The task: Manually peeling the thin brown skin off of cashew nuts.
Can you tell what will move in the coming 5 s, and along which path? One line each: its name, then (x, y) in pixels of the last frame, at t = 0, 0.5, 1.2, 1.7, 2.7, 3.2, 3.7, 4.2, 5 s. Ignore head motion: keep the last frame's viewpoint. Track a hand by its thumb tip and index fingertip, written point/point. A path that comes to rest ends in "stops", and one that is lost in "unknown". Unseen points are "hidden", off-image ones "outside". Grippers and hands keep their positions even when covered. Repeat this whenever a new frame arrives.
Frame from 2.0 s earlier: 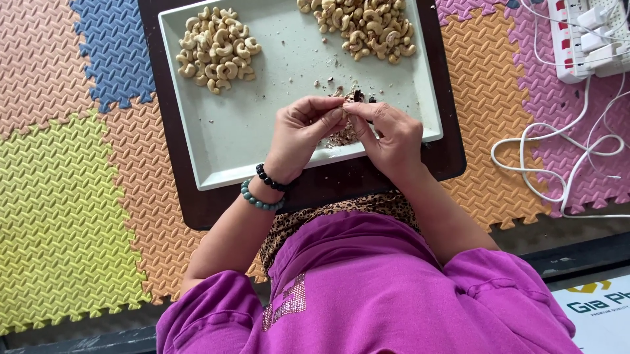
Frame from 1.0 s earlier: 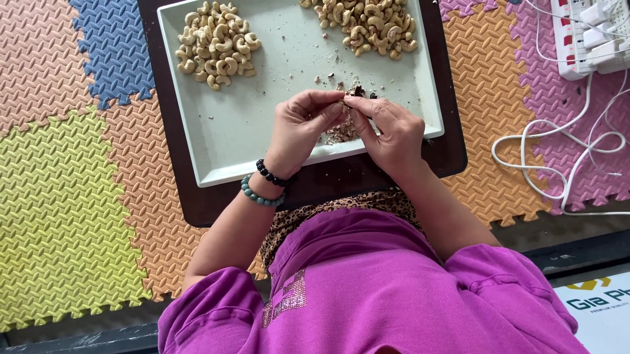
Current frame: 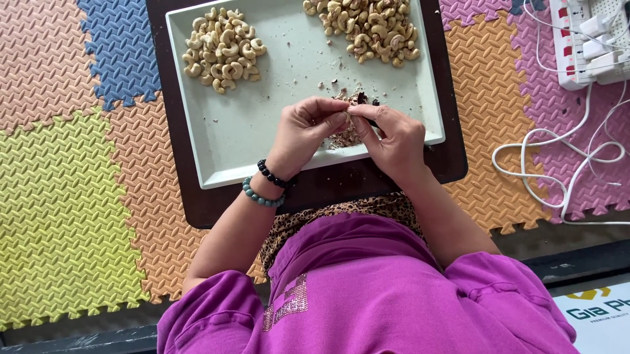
right hand: (352, 115)/(351, 110) (363, 108)/(358, 99) (357, 111)/(350, 104) stops

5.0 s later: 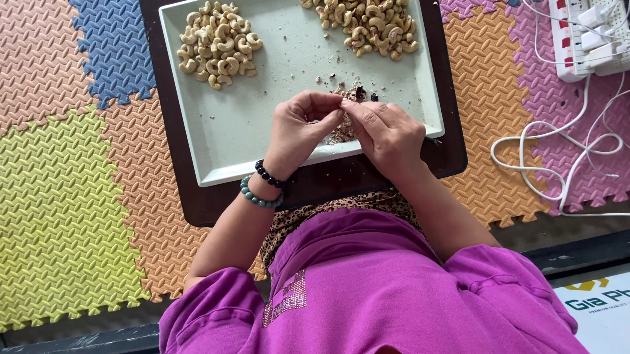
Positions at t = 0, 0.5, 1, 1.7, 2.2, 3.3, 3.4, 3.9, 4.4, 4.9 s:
left hand: (344, 114)/(340, 97) (345, 113)/(337, 90) (345, 114)/(338, 92) (345, 116)/(337, 92) (344, 112)/(341, 94) (336, 102)/(339, 93) (335, 102)/(338, 95) (338, 105)/(340, 98) (343, 109)/(342, 98) (347, 111)/(345, 97)

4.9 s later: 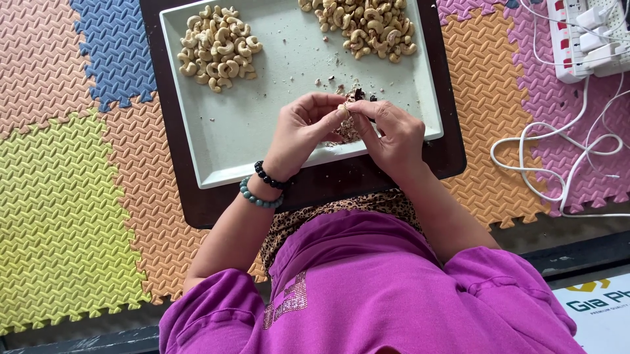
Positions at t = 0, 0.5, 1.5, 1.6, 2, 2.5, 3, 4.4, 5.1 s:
small black-handled peeling knife: (376, 124) (375, 123) (377, 120) (377, 121) (375, 126) (375, 120) (377, 121) (383, 111) (384, 112)
left hand: (346, 112)/(344, 99) (345, 115)/(345, 100) (340, 113)/(342, 85) (337, 108)/(343, 89) (337, 107)/(339, 92) (338, 106)/(335, 97) (345, 112)/(341, 104) (322, 27)/(322, 25) (335, 62)/(336, 56)
right hand: (350, 109)/(348, 103) (350, 111)/(348, 106) (356, 107)/(350, 100) (359, 106)/(350, 100) (353, 113)/(348, 104) (357, 109)/(351, 95) (356, 108)/(351, 99) (367, 104)/(366, 87) (368, 106)/(371, 87)

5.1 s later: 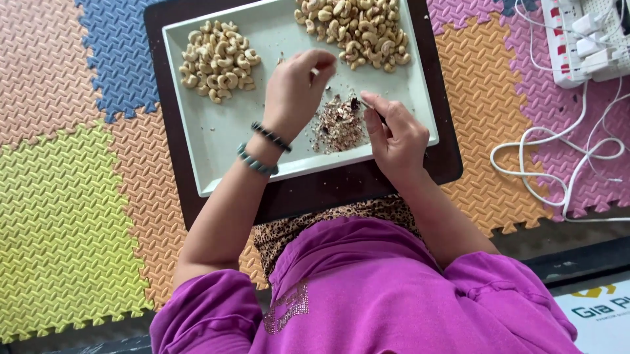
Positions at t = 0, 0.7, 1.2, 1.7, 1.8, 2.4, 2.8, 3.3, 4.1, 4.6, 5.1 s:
small black-handled peeling knife: (381, 118) (370, 132) (371, 132) (370, 132) (371, 130) (372, 128) (370, 130) (370, 130) (375, 124) stops
cashew nut: (333, 65) (340, 111) (341, 113) (341, 112) (342, 111) (336, 107) (338, 109) (341, 111) (253, 28) stops
left hand: (332, 69)/(333, 63) (339, 119)/(338, 107) (342, 121)/(339, 108) (340, 119)/(338, 108) (342, 118)/(341, 106) (330, 110)/(336, 98) (334, 112)/(338, 104) (339, 115)/(340, 107) (341, 45)/(348, 48) (344, 51)/(345, 37) (350, 53)/(346, 52)
right hand: (365, 112)/(367, 94) (349, 117)/(343, 108) (348, 117)/(343, 112) (349, 117)/(342, 112) (350, 115)/(344, 108) (352, 114)/(347, 108) (348, 114)/(341, 107) (350, 116)/(345, 110) (358, 115)/(354, 101) stops

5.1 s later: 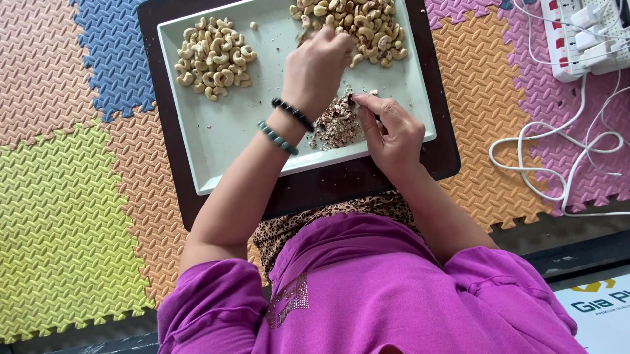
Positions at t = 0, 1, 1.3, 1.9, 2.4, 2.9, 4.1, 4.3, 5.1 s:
cashew nut: (348, 49) (347, 102) (339, 109) (333, 98) stops
left hand: (351, 50)/(347, 49) (338, 108)/(342, 96) (333, 107)/(341, 100) (328, 103)/(333, 94) (336, 111)/(334, 95) (340, 112)/(337, 95) (338, 110)/(342, 88) (340, 111)/(342, 91) (337, 110)/(339, 99)
right hand: (358, 109)/(358, 97) (353, 111)/(353, 95) (346, 115)/(342, 105) (357, 107)/(350, 98) (349, 112)/(343, 104) (349, 113)/(342, 106) (348, 112)/(344, 104) stops

